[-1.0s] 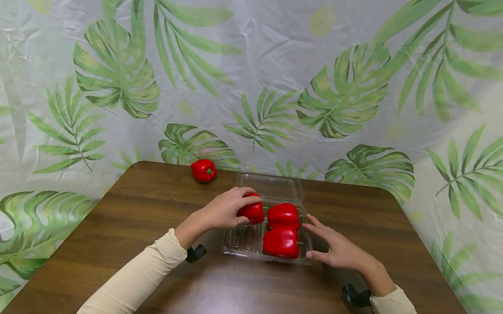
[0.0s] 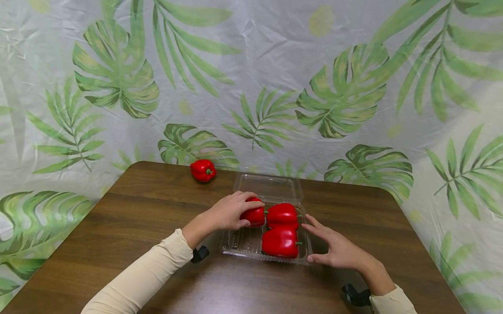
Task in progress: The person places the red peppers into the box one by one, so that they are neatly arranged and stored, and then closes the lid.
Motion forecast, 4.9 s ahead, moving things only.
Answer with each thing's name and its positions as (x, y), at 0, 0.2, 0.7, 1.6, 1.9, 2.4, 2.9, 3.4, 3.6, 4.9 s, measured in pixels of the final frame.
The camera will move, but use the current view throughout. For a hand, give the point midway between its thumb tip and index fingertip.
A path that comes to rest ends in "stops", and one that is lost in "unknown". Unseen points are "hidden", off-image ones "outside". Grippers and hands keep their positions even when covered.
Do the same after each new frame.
left hand: (260, 213) (261, 214) (261, 217) (255, 207) (233, 182) (205, 167) (208, 171) (205, 171) (206, 172) (209, 173)

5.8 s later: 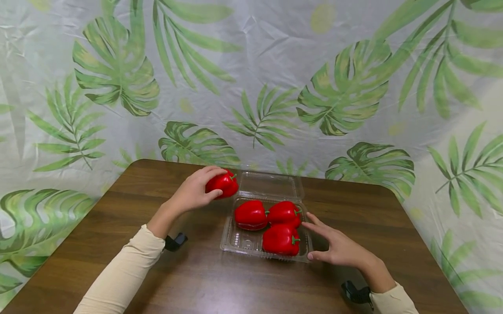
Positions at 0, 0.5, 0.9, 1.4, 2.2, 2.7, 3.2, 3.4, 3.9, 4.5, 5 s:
red bell pepper: (222, 184) (242, 220) (246, 232) (247, 233) stops
left hand: (229, 182) (249, 216) (254, 228) unknown

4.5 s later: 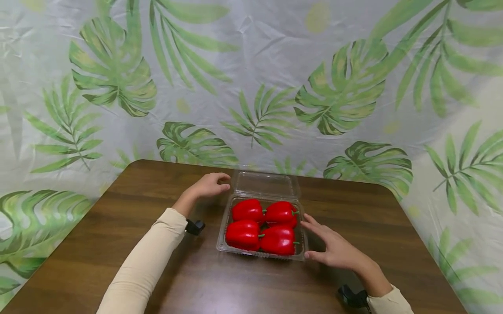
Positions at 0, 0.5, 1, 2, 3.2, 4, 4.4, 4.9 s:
left hand: (233, 182) (236, 176) (238, 179) (236, 169) (235, 164) (238, 164) stops

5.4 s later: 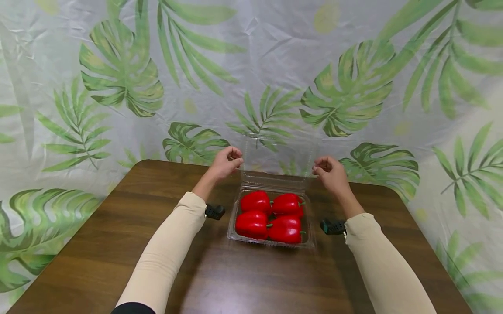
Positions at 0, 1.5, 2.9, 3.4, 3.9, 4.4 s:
left hand: (246, 159) (242, 163) (244, 192) (244, 199) (243, 204) (241, 211)
right hand: (316, 165) (321, 170) (322, 200) (319, 208) (316, 214) (312, 222)

